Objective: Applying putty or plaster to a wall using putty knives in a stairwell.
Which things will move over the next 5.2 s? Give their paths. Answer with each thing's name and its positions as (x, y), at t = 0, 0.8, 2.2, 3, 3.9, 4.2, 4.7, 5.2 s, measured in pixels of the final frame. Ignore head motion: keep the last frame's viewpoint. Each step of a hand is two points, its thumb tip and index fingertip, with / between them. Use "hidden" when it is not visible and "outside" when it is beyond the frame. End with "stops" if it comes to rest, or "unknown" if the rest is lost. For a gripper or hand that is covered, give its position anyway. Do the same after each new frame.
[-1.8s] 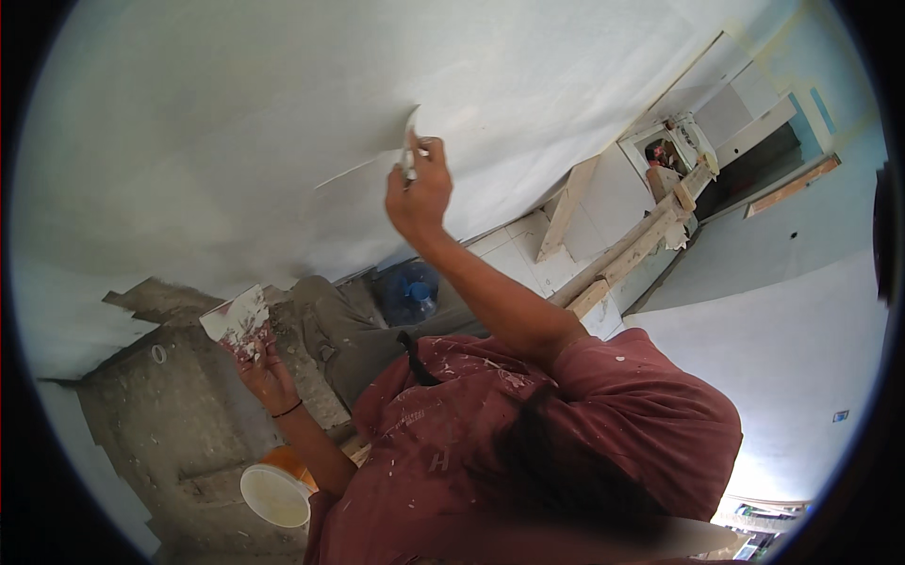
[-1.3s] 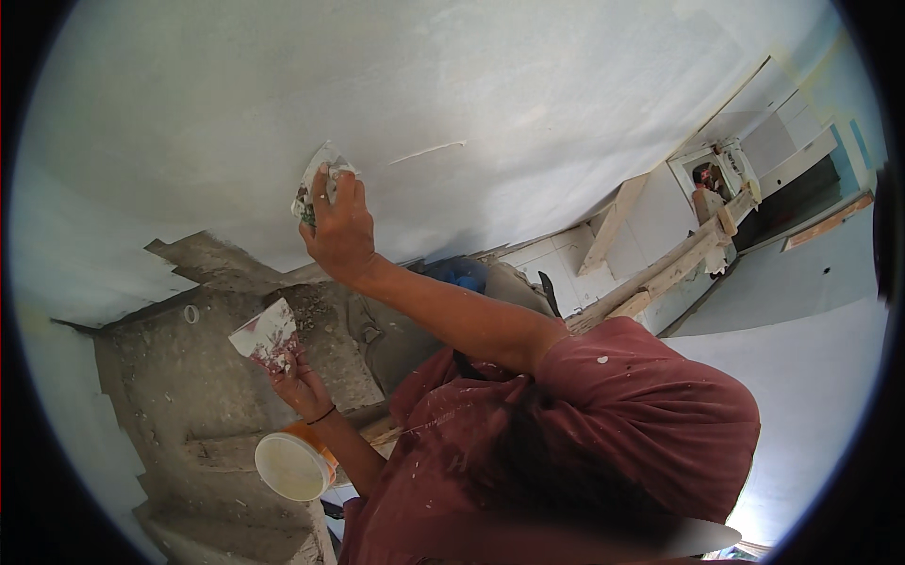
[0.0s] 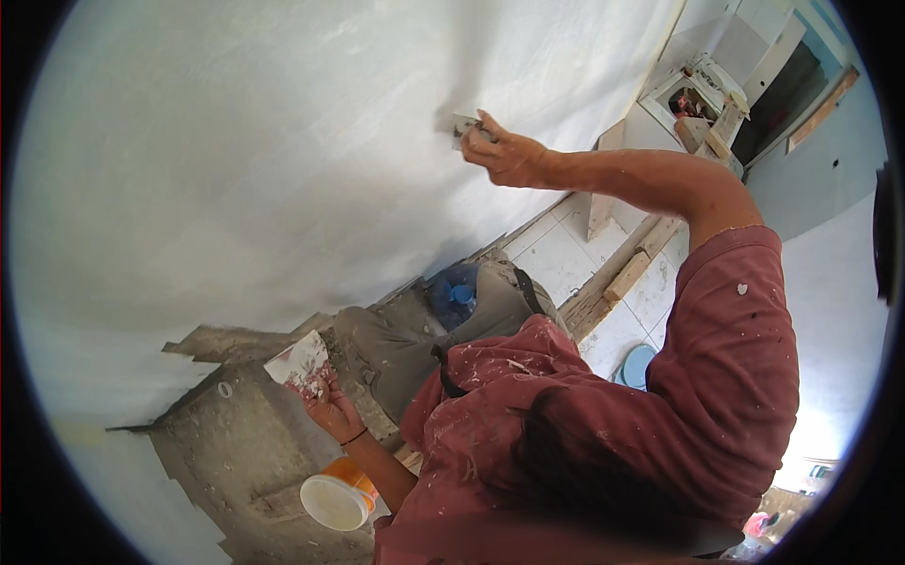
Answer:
white square putty scraper: (468, 131) (548, 189) (500, 97) (174, 284) (236, 248) (333, 160) (496, 101) (358, 113)
red plaster-covered putty knife: (303, 366) (304, 353) (308, 363) (319, 397) (328, 388) (327, 377) (332, 371) (324, 383)
left hand: (320, 380)/(299, 368) (323, 373)/(295, 355) (327, 377)/(305, 364) (338, 405)/(318, 398) (347, 399)/(325, 390) (347, 390)/(324, 378) (349, 385)/(328, 374) (344, 395)/(323, 386)
right hand: (495, 154)/(495, 147) (556, 196)/(552, 182) (500, 120)/(509, 103) (190, 304)/(176, 269) (276, 273)/(255, 261) (387, 179)/(373, 175) (520, 116)/(504, 97) (359, 133)/(358, 101)

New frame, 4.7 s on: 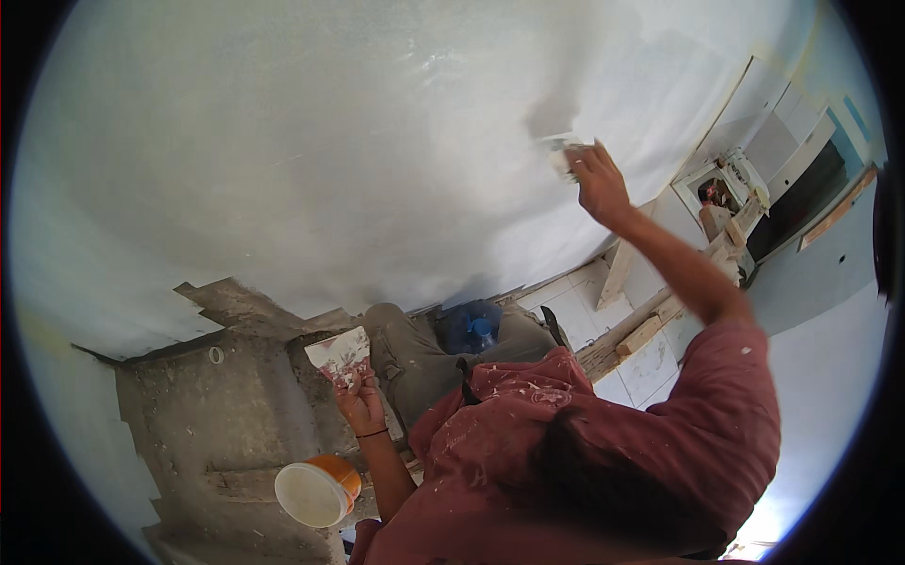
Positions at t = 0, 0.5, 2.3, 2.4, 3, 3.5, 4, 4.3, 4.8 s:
white square putty scraper: (566, 155) (462, 131) (400, 295) (430, 265) (420, 293) (431, 238) (280, 282) (253, 291) (273, 280)
red plaster-covered putty knife: (341, 359) (329, 368) (365, 357) (339, 346) (341, 373) (359, 420) (357, 422) (354, 418) (350, 411)
left hand: (354, 376)/(336, 360) (347, 385)/(326, 371) (363, 379)/(354, 355) (355, 365)/(333, 346) (355, 405)/(342, 375) (369, 442)/(354, 415) (372, 444)/(351, 421) (369, 443)/(353, 423) (363, 442)/(350, 418)
right hand: (582, 174)/(573, 154) (457, 148)/(467, 121) (429, 300)/(405, 296) (439, 276)/(427, 263) (425, 298)/(415, 284) (415, 252)/(428, 230) (263, 293)/(292, 267) (239, 307)/(256, 282) (283, 275)/(276, 267)

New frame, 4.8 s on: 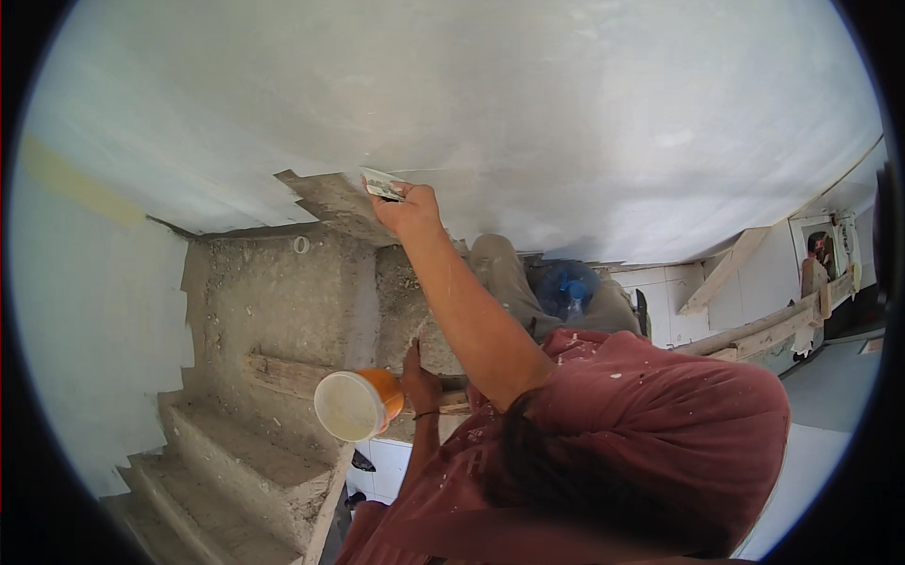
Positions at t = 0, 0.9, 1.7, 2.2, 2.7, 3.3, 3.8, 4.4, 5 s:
white square putty scraper: (383, 185) (521, 165) (320, 173) (462, 212) (471, 162) (546, 144) (346, 175) (372, 108) (519, 159)
right hand: (395, 182)/(388, 173) (491, 169)/(500, 155) (314, 201)/(331, 164) (471, 239)/(452, 200) (465, 177)/(477, 153) (534, 152)/(555, 133) (353, 190)/(352, 158) (367, 137)/(354, 104) (538, 193)/(539, 183)

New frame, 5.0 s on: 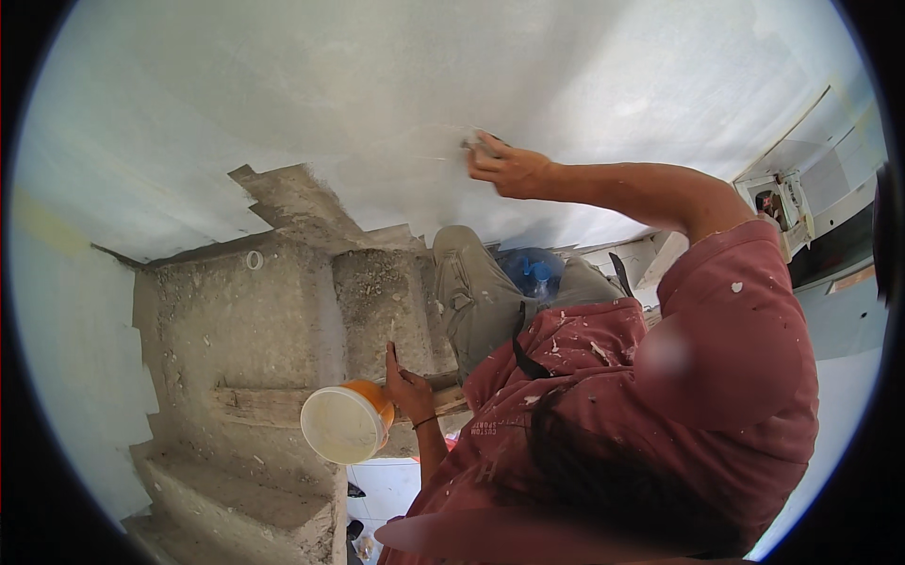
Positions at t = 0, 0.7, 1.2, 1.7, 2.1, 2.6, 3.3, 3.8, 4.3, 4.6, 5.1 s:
white square putty scraper: (481, 144) (603, 164) (404, 168) (333, 206) (437, 160) (548, 160) (457, 181) (599, 199) (589, 238) (605, 215) (618, 220)
red plaster-covered putty knife: (392, 342) (393, 343) (391, 345) (385, 350) (382, 353) (383, 349) (376, 356) (379, 303) (557, 213) (585, 237) (574, 234)
left hand: (400, 371)/(388, 344) (399, 367)/(391, 337) (398, 369)/(389, 341) (393, 371)/(388, 349) (385, 371)/(381, 345) (384, 368)/(383, 341) (382, 373)/(376, 349) (388, 324)/(375, 300) (556, 226)/(552, 203) (581, 242)/(577, 214) (566, 233)/(565, 210)
right hand: (503, 175)/(503, 166) (593, 170)/(602, 168) (381, 192)/(414, 163) (331, 201)/(335, 186) (463, 158)/(441, 148) (569, 169)/(549, 158) (479, 183)/(459, 173) (613, 202)/(602, 190) (604, 231)/(595, 240) (619, 210)/(609, 216) (630, 243)/(621, 220)

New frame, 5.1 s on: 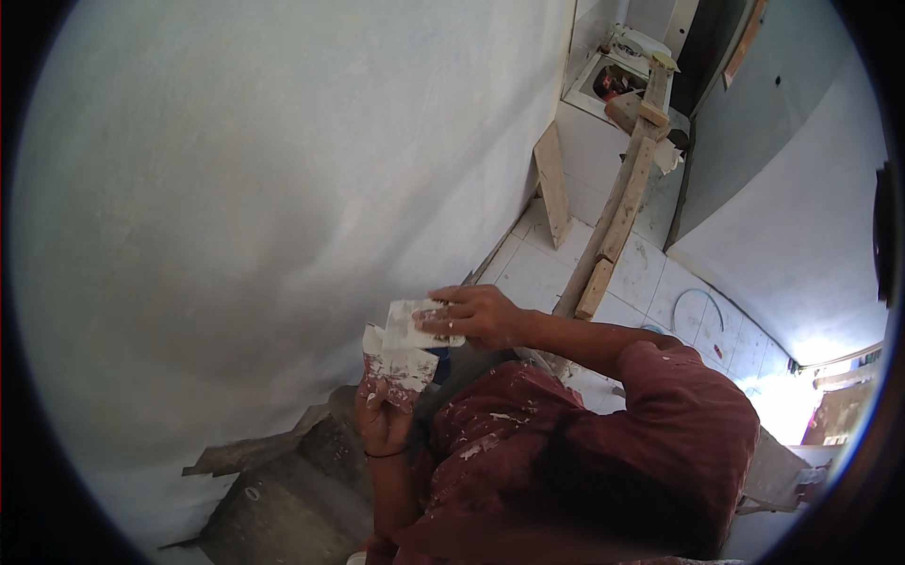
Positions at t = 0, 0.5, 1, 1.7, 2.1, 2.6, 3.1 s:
white square putty scraper: (423, 323) (436, 324) (521, 211) (518, 218) (523, 249) (542, 245) (592, 210)
red plaster-covered putty knife: (394, 369) (391, 340) (319, 433) hidden hidden hidden hidden
left hand: (381, 384)/(377, 348) (386, 359)/(390, 332) (317, 452)/(303, 440) (295, 427)/(272, 412) (292, 455)/(265, 437) (330, 517)/(298, 502) unknown
right hand: (456, 325)/(421, 328) (446, 312)/(426, 313) (536, 209)/(524, 206) (526, 221)/(516, 213) (531, 252)/(522, 245) (546, 252)/(542, 241) (585, 209)/(586, 201)

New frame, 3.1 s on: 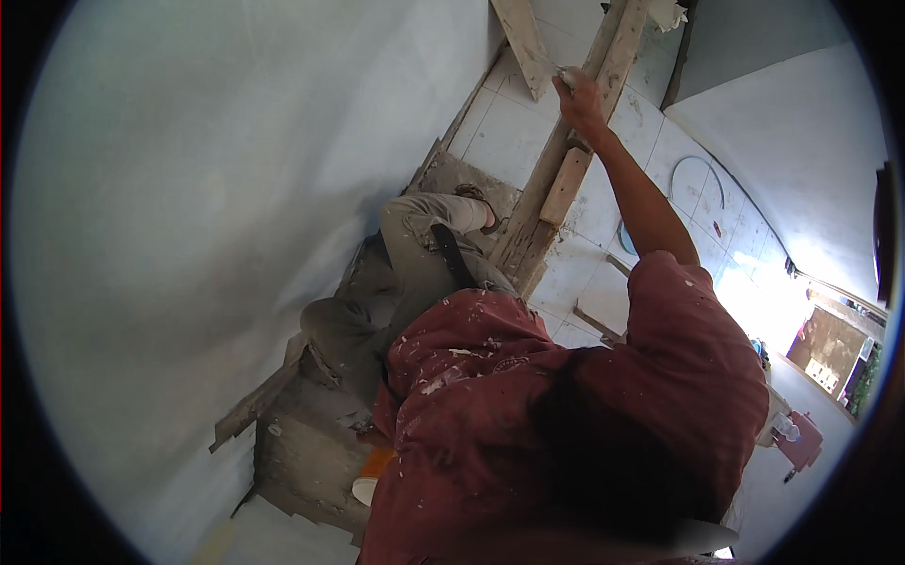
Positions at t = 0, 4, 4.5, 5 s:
white square putty scraper: (567, 79) hidden hidden outside

